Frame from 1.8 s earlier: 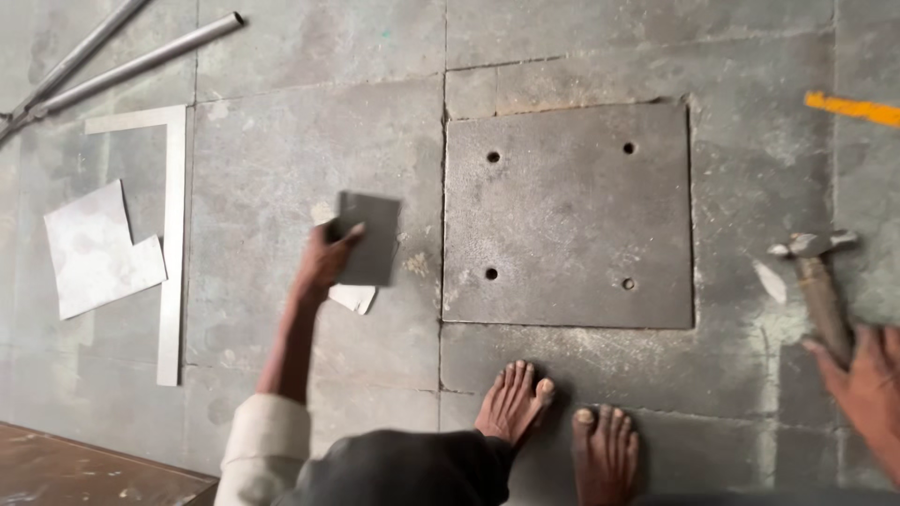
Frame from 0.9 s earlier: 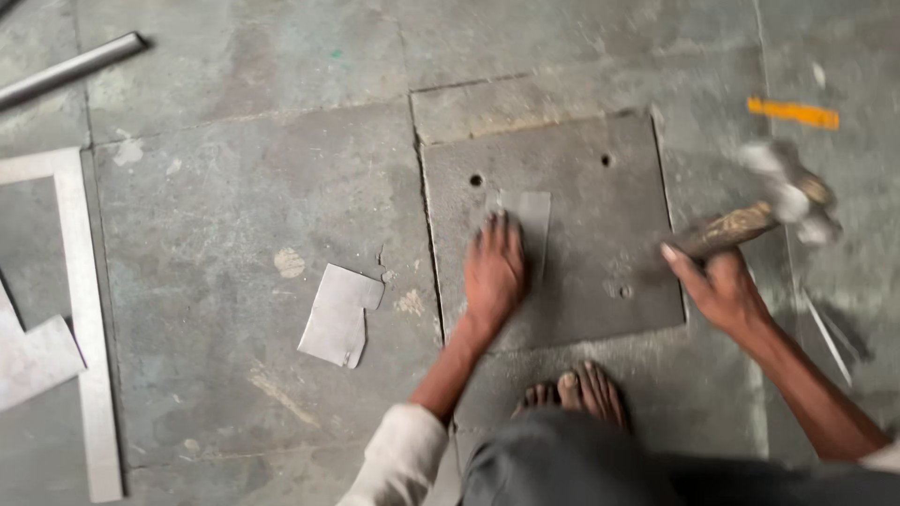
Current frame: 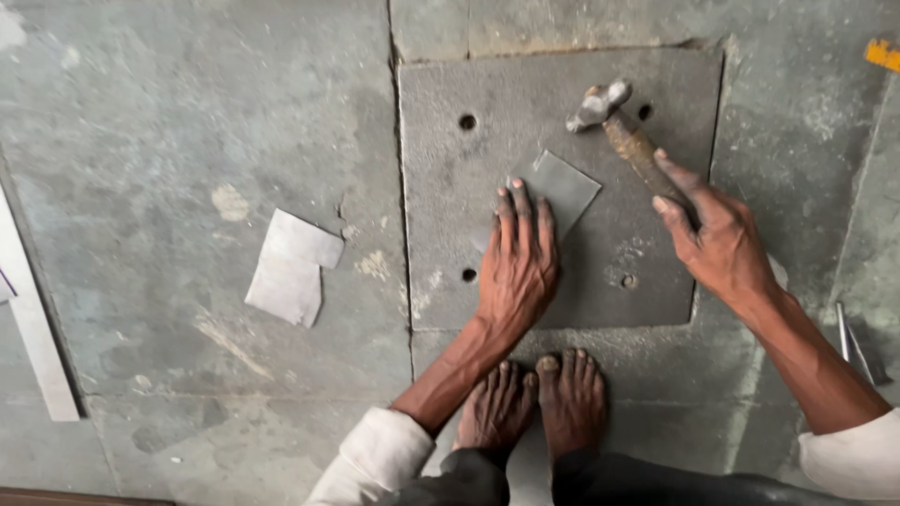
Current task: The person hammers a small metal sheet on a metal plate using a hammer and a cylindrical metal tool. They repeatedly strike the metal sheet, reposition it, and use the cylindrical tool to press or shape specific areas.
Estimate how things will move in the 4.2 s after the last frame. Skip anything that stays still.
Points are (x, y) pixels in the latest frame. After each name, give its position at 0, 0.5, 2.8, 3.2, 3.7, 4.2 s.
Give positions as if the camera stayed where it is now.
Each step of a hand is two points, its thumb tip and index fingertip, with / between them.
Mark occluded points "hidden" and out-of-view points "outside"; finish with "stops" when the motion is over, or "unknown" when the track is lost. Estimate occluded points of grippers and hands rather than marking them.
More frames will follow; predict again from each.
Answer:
ball-peen hammer with wooden handle: (640, 155) (620, 171) (725, 290) (725, 290) (725, 290) (711, 281)
notched grey metal sheet with scribed lines: (551, 204) (503, 156) (557, 201) stops
short steel chisel: hidden hidden (880, 333) (807, 339) (444, 241) (520, 179)
left hand: (543, 251)/(535, 203) (480, 175)/(481, 177) (374, 213)/(355, 173) (632, 285)/(638, 286) (449, 223)/(457, 207) (531, 191)/(512, 198)
right hand: (660, 212)/(663, 164) (650, 236)/(650, 183) (859, 352)/(887, 326) (798, 369)/(814, 338) (583, 261)/(574, 212) (694, 340)/(740, 295)

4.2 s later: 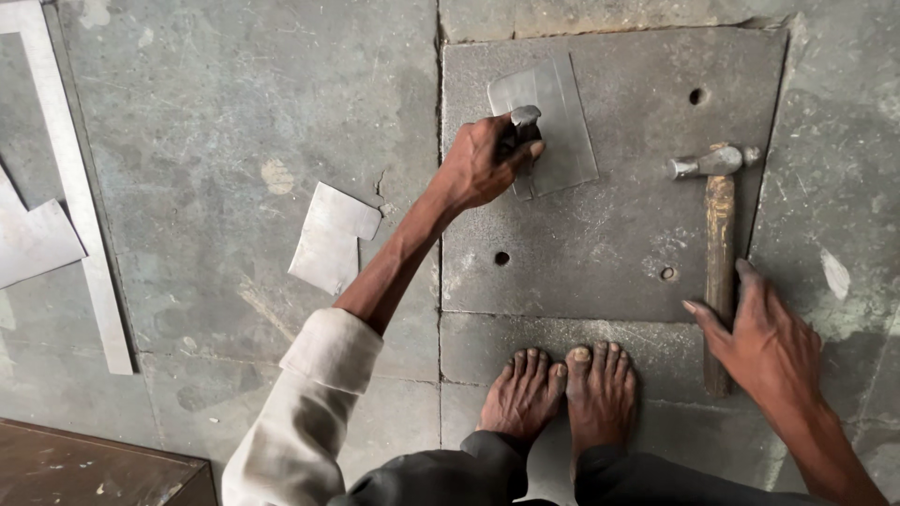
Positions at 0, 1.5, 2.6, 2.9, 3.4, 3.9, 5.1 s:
ball-peen hammer with wooden handle: (720, 253) (658, 205) (652, 217) (599, 242) (627, 234) (586, 243) (745, 147)
short steel chisel: (525, 129) (540, 166) (508, 166) (501, 170) (505, 166) (521, 199) (425, 192)
left hand: (539, 148)/(519, 157) (540, 168)/(542, 143) (525, 176)/(524, 159) (528, 181)/(527, 150) (529, 178)/(528, 164) (533, 202)/(542, 170) (524, 185)/(573, 147)
right hand: (697, 315)/(750, 271) (696, 282)/(729, 244) (721, 294)/(751, 233) (693, 296)/(718, 246) (715, 280)/(738, 234) (686, 284)/(705, 243) (599, 212)/(579, 179)

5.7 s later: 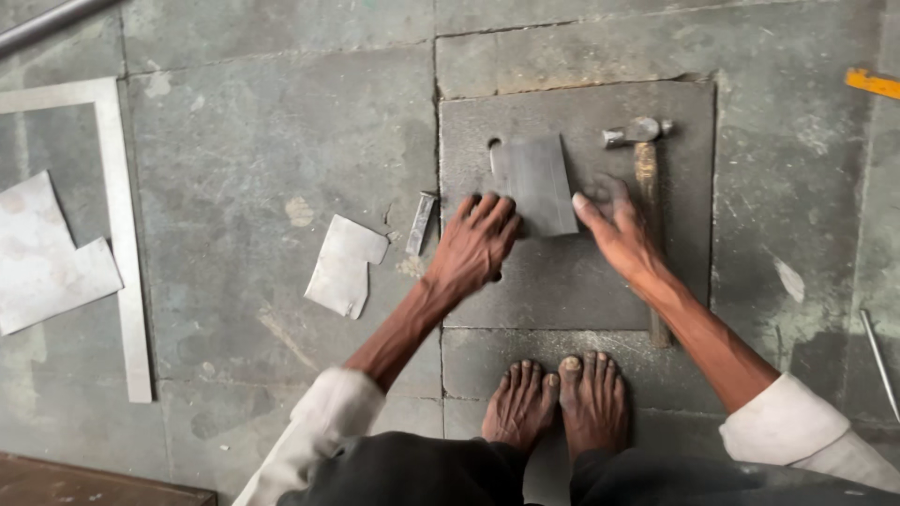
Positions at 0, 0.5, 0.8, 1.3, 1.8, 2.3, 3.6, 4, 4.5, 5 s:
ball-peen hammer with wooden handle: (648, 197) (648, 197) (648, 197) (648, 197) (648, 197) (648, 197) (651, 175) (632, 181) (557, 213) (559, 227)
notched grey metal sheet with scribed lines: (536, 186) (631, 218) (616, 217) (615, 189) (609, 210) (608, 206) (499, 149) (502, 176) (496, 169) (505, 176)
left hand: (508, 236)/(510, 220) (552, 295)/(562, 271) (557, 296)/(563, 276) (582, 304)/(566, 231) (542, 270)/(556, 255) (568, 288)/(571, 272) (507, 208)/(517, 187) (506, 236)/(499, 160) (513, 235)/(509, 143) (515, 237)/(511, 145)
right hand: (573, 209)/(592, 181) (635, 250)/(643, 248) (640, 252)/(646, 240) (659, 219)/(659, 219) (625, 245)/(637, 233) (644, 239)/(648, 240) (645, 246)/(692, 204) (664, 238)/(680, 188) (621, 263)/(601, 228) (620, 277)/(598, 244)

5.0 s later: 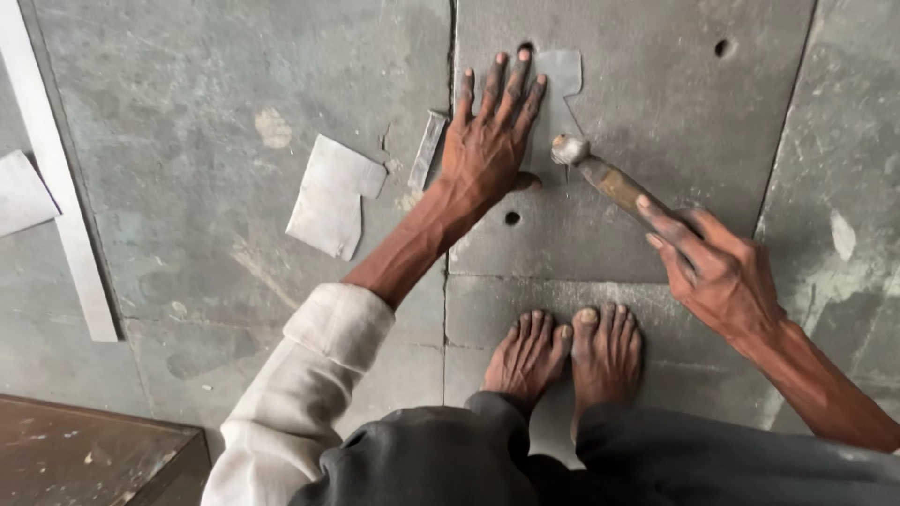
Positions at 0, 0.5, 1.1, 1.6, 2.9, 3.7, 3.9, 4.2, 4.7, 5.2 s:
ball-peen hammer with wooden handle: (622, 190) (653, 152) (660, 176) (667, 185) (651, 84) (679, 112) (703, 124) (691, 162) (759, 214) (678, 118)
notched grey metal sheet with scribed lines: (548, 115) (550, 115) (545, 106) (552, 92) (546, 130) (550, 120) (548, 113) (549, 106) (604, 163) (589, 151)
left hand: (532, 184)/(537, 66) (534, 176)/(537, 57) (533, 178)/(537, 63) (537, 173)/(540, 49) (569, 199)/(586, 147) (567, 194)/(588, 148) (559, 183)/(585, 146) (552, 176)/(589, 142) (559, 176)/(615, 171) (561, 223)/(590, 182)
right hand: (659, 237)/(643, 200) (679, 203)/(675, 165) (680, 225)/(675, 187) (689, 236)/(680, 206) (686, 156)/(664, 114) (704, 187)/(692, 149) (717, 199)/(713, 161) (714, 231)/(702, 200) (760, 271)/(770, 233) (702, 189)/(694, 147)

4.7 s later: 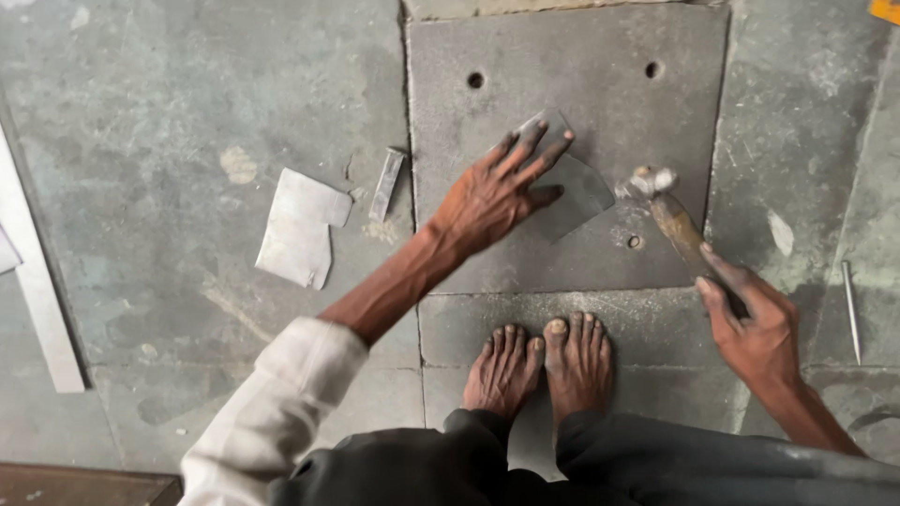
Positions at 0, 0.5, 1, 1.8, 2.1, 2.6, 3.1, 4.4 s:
ball-peen hammer with wooden handle: (679, 232) (604, 161) (617, 158) (614, 118) (608, 100) (626, 167) (699, 279) (611, 122)
notched grey metal sheet with scribed lines: (554, 180) (539, 169) (539, 154) (543, 149) (541, 154) (549, 156) (500, 143) (507, 149)
left hand: (514, 194)/(565, 187) (519, 239)/(543, 198) (519, 236)/(543, 196) (524, 239)/(544, 202) (527, 237)/(542, 201) (563, 220)/(523, 124) (539, 197)/(543, 105) (530, 207)/(527, 156)
right hand: (702, 274)/(707, 238) (642, 202)/(630, 164) (651, 199)/(641, 164) (658, 167)/(652, 136) (650, 152)/(639, 119) (666, 218)/(657, 181) (718, 313)/(721, 281) (651, 162)/(637, 128)

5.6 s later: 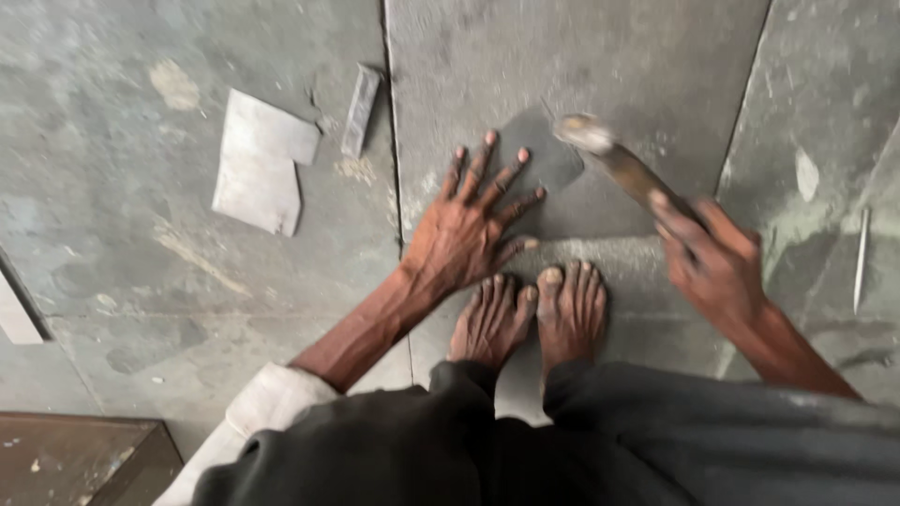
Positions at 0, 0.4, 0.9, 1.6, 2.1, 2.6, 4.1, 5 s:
ball-peen hammer with wooden handle: (636, 177) (619, 161) (638, 203) (691, 206) (632, 155) (638, 167) (654, 246) (629, 80)
notched grey metal sheet with scribed lines: (523, 162) (524, 172) (517, 167) (519, 138) (512, 145) (513, 138) (519, 67) (538, 91)
left hand: (534, 243)/(542, 185) (537, 242)/(541, 184) (533, 240)/(538, 185) (499, 208)/(519, 151) (512, 221)/(534, 173) (515, 224)/(534, 173) (543, 132)/(499, 17) (530, 177)/(499, 39)
right hand: (674, 221)/(660, 195) (662, 210)/(653, 172) (672, 248)/(666, 213) (708, 270)/(712, 233) (669, 211)/(663, 174) (670, 228)/(667, 194) (678, 295)/(678, 260) (671, 147)/(666, 98)

